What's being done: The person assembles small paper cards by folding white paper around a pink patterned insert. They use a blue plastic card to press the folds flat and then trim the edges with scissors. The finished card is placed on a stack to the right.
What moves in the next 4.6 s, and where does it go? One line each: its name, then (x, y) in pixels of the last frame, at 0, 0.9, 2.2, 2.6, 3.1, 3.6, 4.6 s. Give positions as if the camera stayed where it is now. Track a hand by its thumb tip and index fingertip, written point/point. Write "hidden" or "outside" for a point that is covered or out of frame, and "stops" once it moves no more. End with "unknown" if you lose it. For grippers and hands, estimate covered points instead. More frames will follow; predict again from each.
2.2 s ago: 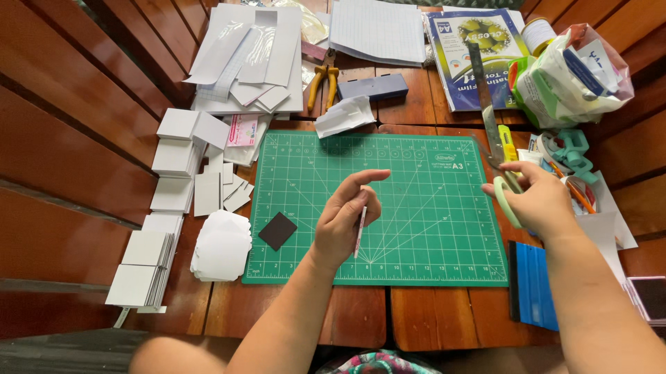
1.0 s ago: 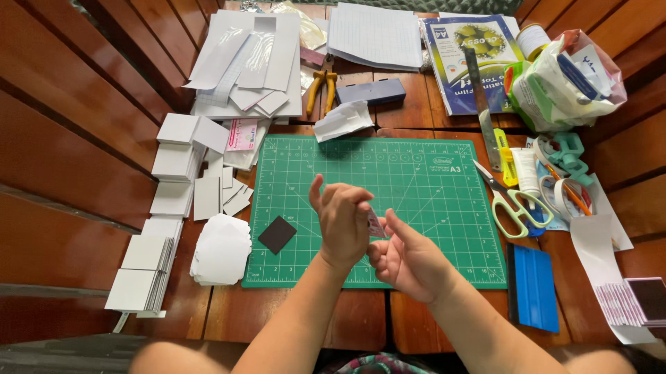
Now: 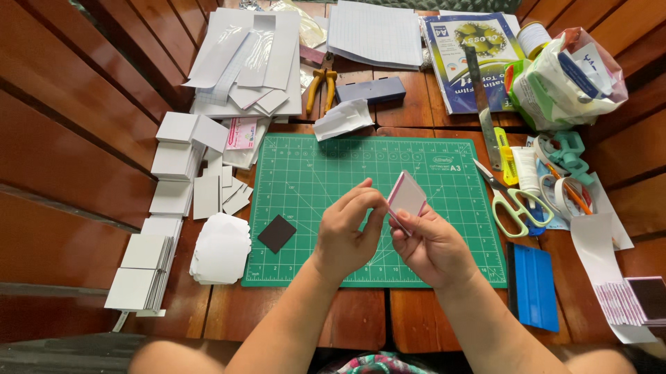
small pink patterned card with white back: (406, 199) (409, 199) (371, 209) (371, 209) (376, 207) (385, 212) (397, 210)
left hand: (385, 204)/(388, 207) (385, 219)/(385, 210) (383, 202)/(364, 201) (383, 201)/(362, 202) (391, 203)/(369, 200) (397, 228)/(391, 185) (389, 201)/(388, 199)
right hand: (402, 211)/(402, 205) (401, 215)/(401, 204) (395, 217)/(406, 195) (396, 213)/(404, 197) (390, 218)/(394, 189) (396, 209)/(385, 197) (389, 211)/(397, 203)

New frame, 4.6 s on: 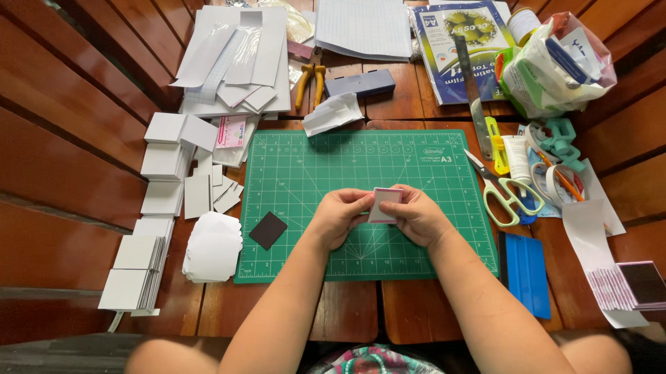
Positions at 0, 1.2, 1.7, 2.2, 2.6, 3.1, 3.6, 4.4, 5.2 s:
small pink patterned card with white back: (385, 205) (381, 203) (382, 199) (383, 200) (385, 195) (387, 194) (392, 191) (395, 195) (388, 199)
right hand: (378, 205)/(385, 197) (371, 203)/(381, 196) (373, 199)/(383, 191) (375, 202)/(383, 193) (380, 193)/(384, 188) (380, 192)/(386, 189) (389, 186)/(389, 184) (388, 193)/(390, 187) (379, 196)/(384, 193)

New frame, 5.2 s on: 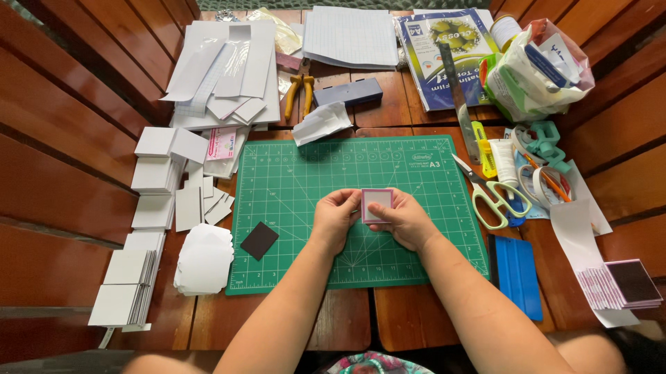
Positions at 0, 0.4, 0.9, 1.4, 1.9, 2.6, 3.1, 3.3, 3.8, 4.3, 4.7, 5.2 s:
small pink patterned card with white back: (377, 205) (371, 209) (369, 209) (370, 208) (370, 208) (376, 203) (376, 201) (377, 201) (379, 201) (369, 212) (371, 206) (392, 201)
left hand: (363, 190)/(364, 191) (356, 194)/(356, 195) (354, 195)/(354, 200) (355, 193)/(358, 197) (358, 195)/(358, 198) (368, 210)/(362, 211) (359, 210)/(360, 213) (359, 210)/(359, 213) (364, 212)/(361, 213) (356, 201)/(358, 198) (361, 197)/(358, 195) (365, 198)/(375, 204)
right hand: (368, 203)/(373, 199) (359, 207)/(368, 205) (356, 209)/(365, 207) (359, 207)/(367, 204) (358, 209)/(368, 205) (371, 203)/(374, 196) (373, 200)/(377, 193) (372, 201)/(376, 193) (370, 202)/(377, 195) (360, 214)/(366, 208) (358, 213)/(366, 203) (392, 192)/(397, 193)

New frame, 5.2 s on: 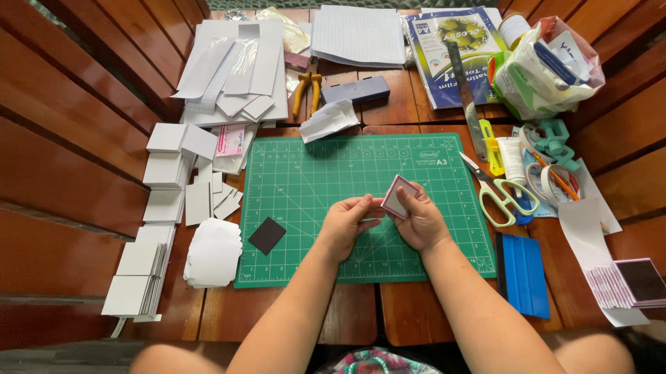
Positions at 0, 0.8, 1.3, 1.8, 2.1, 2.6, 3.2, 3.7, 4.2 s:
small pink patterned card with white back: (400, 197) (396, 199) (391, 204) (387, 198) (379, 207) (377, 210) (378, 205) (376, 193) (408, 193)
left hand: (373, 194)/(383, 200) (383, 203)/(380, 202) (379, 186)/(379, 190) (368, 201)/(367, 198) (370, 194)/(371, 190) (370, 196)/(367, 192) (366, 195)/(366, 191) (358, 185)/(358, 183) (383, 191)/(389, 195)
right hand: (399, 188)/(404, 189) (390, 192)/(398, 192) (382, 197)/(389, 194) (385, 199)/(388, 188) (377, 207)/(380, 196) (373, 211)/(377, 200) (374, 207)/(376, 197) (378, 206)/(385, 188) (399, 194)/(406, 189)

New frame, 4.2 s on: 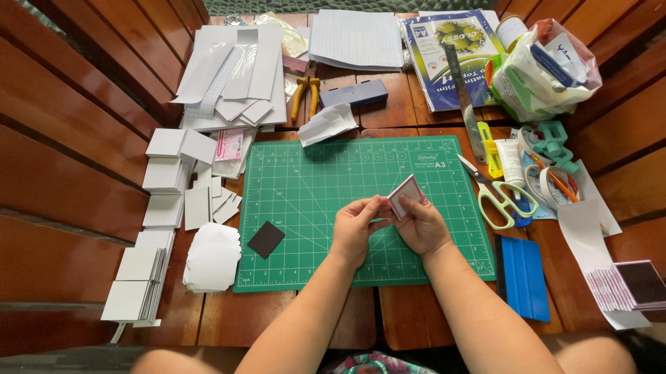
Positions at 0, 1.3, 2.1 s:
small pink patterned card with white back: (406, 197) (393, 200) (382, 205)
left hand: (380, 195)/(387, 200) (382, 197)/(378, 200) (373, 193)/(372, 189)
right hand: (397, 198)/(403, 193) (388, 202)/(391, 192) (368, 212)/(374, 202)

